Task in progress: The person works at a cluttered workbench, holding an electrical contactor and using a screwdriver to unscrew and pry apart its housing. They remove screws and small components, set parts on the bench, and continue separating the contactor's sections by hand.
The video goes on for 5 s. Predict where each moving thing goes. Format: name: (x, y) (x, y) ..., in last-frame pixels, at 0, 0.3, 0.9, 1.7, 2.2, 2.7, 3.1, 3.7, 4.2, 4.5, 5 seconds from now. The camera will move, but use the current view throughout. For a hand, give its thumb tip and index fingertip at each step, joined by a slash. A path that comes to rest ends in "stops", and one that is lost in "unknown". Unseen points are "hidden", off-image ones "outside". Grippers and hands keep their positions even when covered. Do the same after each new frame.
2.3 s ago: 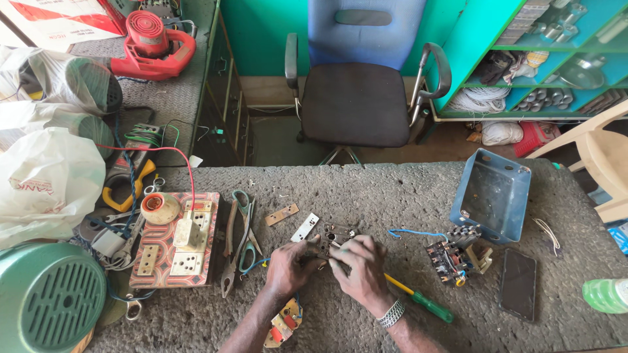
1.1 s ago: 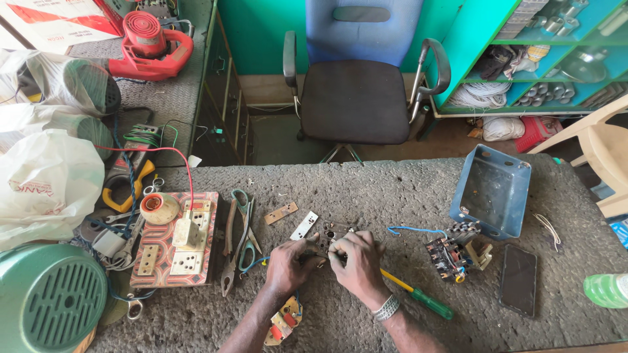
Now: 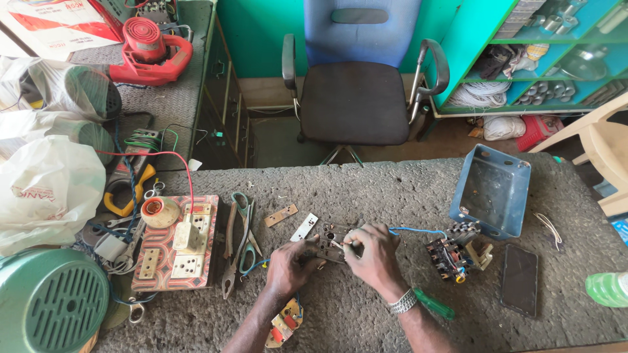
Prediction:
green and yellow screwdriver: (400, 282) (392, 276) (400, 269) (396, 275) (399, 268) (391, 252) (448, 276) (404, 282) (430, 286) (405, 274) (481, 271)
black contactor block: (331, 249) (335, 243) (322, 237) (306, 232) (311, 238) (322, 239) (337, 254) (335, 254) (339, 256) (342, 258) (347, 251)
left hand: (323, 263)/(315, 248) (327, 266)/(311, 222) (323, 254)/(327, 213) (285, 208)/(312, 231) (295, 237)/(315, 234) (316, 244)/(328, 234) (331, 260)/(325, 250) (332, 261)/(329, 253) (319, 255)/(329, 252) (324, 256)/(334, 253) (344, 274)/(357, 245)
right hand: (347, 247)/(349, 245) (365, 249)/(367, 246) (379, 261)/(384, 254) (416, 306)/(410, 272) (431, 297)/(434, 270) (398, 266)/(407, 251) (461, 289)/(527, 291) (418, 288)/(461, 276) (444, 296)/(498, 295) (417, 283)/(462, 280) (505, 288)/(595, 279)

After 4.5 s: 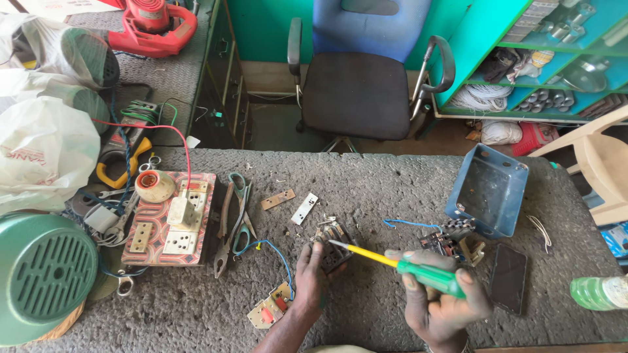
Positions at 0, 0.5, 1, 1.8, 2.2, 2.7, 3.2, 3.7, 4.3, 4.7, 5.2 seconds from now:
green and yellow screwdriver: (398, 265) (473, 266) (426, 260) (400, 208) (402, 209) (397, 210) (398, 205) (396, 194) (380, 192) (386, 197) (386, 200)
left hand: (317, 244)/(326, 242) (335, 263)/(351, 235) (344, 251)/(353, 232) (359, 224)/(367, 216) (357, 226)/(364, 219) (356, 224)/(362, 221) (357, 223)/(363, 223) (358, 222)/(368, 216) (364, 225)/(356, 214) (363, 228)/(356, 217) (362, 231)/(356, 220)
right hand: (410, 274)/(455, 272) (495, 284)/(585, 278) (437, 264)/(493, 251) (399, 203)/(450, 182) (400, 204)/(453, 186) (384, 196)/(430, 180) (439, 184)/(432, 183) (453, 149)/(424, 163) (371, 193)/(375, 179) (373, 200)/(382, 184) (375, 203)/(386, 185)

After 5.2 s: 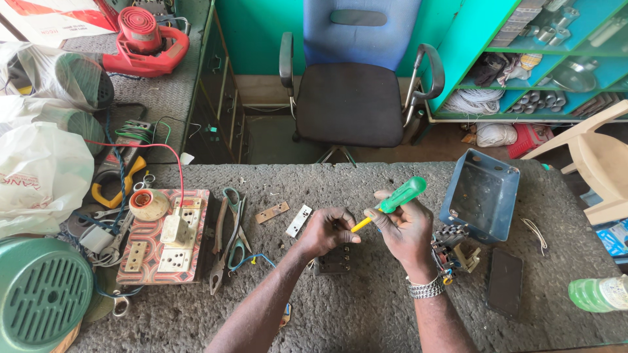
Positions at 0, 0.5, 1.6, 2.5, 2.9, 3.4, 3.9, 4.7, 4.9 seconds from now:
green and yellow screwdriver: (381, 209) (382, 204) (401, 221) (401, 226) (398, 228) (390, 227) (394, 235) (395, 230) (396, 229)
left hand: (359, 240)/(353, 229) (359, 235)/(358, 228) (364, 247)/(366, 238) (362, 250)/(362, 241) (361, 251)/(360, 244) (362, 251)/(367, 241) (372, 249)/(366, 236) (373, 245)/(378, 232) (373, 244)/(379, 232)
right hand: (370, 212)/(379, 194) (380, 209)/(378, 198) (378, 226)/(381, 215) (378, 231)/(381, 219) (427, 213)/(445, 193) (451, 204)/(425, 218) (458, 176)/(402, 189) (427, 218)/(423, 189) (412, 214)/(424, 187)

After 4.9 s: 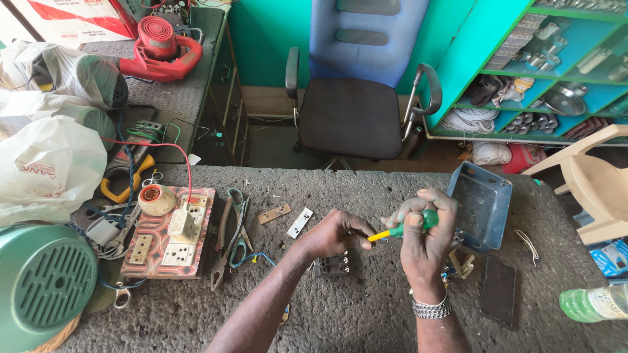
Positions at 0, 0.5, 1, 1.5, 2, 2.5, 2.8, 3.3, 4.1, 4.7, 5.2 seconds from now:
green and yellow screwdriver: (394, 231) (394, 232) (391, 231) (390, 219) (387, 217) (393, 221) (392, 226) (401, 235) (398, 244) (399, 239) (385, 230)
left hand: (370, 250)/(376, 238) (371, 249)/(378, 241) (369, 250)/(376, 242) (365, 242)/(377, 233) (375, 246)/(358, 231) (372, 243)/(379, 235) (371, 245)/(361, 232) (369, 253)/(373, 243) (363, 258)/(364, 255) (369, 268)/(381, 250) (381, 259)/(361, 247)
right hand: (410, 217)/(421, 193) (408, 214)/(420, 193) (423, 215)/(411, 202) (437, 191)/(417, 203) (386, 198)/(403, 188) (455, 186)/(410, 199) (391, 203)/(403, 196) (433, 224)/(412, 202) (438, 225)/(412, 212) (455, 220)/(446, 234) (402, 231)/(413, 208)

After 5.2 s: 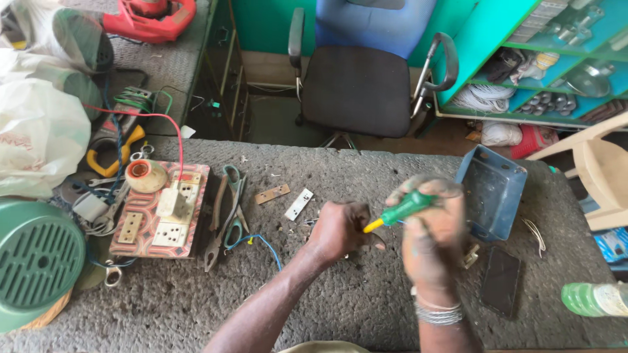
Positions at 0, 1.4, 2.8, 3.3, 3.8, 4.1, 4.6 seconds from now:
green and yellow screwdriver: (389, 219) (385, 225) (402, 229) (400, 233) (398, 233) (399, 246) (395, 223)
left hand: (381, 243)/(361, 231) (363, 252)/(357, 237) (361, 243)/(366, 235) (359, 248)/(362, 239) (359, 249)/(362, 239) (360, 255)/(363, 246) (360, 238)/(386, 235)
right hand: (407, 221)/(421, 197) (403, 221)/(395, 209) (445, 213)/(442, 211) (442, 220)/(436, 216) (439, 220)/(428, 215) (423, 245)/(442, 241) (436, 202)/(421, 192)

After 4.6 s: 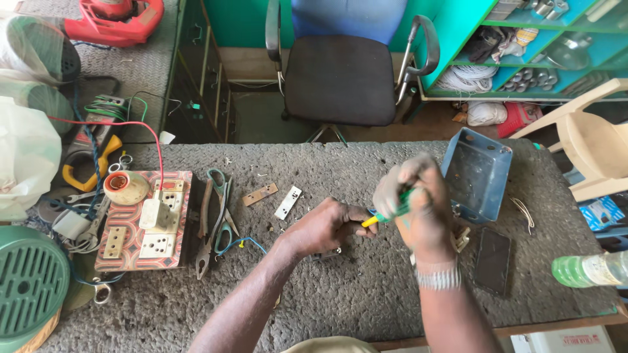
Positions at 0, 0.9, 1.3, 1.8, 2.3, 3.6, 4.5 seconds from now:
green and yellow screwdriver: (384, 215) (383, 227) (383, 219) (386, 222) (397, 231) (395, 229) (374, 222)
black contactor block: (327, 245) (332, 244) (332, 241) (334, 241) (335, 249) (344, 243) (342, 244)
left hand: (353, 231)/(379, 226) (366, 247)/(367, 233) (365, 237)/(370, 226) (371, 248)/(365, 224) (360, 243)/(361, 240) (380, 249)/(381, 231) (363, 239)/(360, 221)
right hand: (423, 191)/(408, 182) (385, 208)/(395, 199) (439, 206)/(394, 187) (403, 207)/(410, 190) (435, 231)/(434, 202) (444, 234)/(409, 213) (377, 223)/(367, 216)

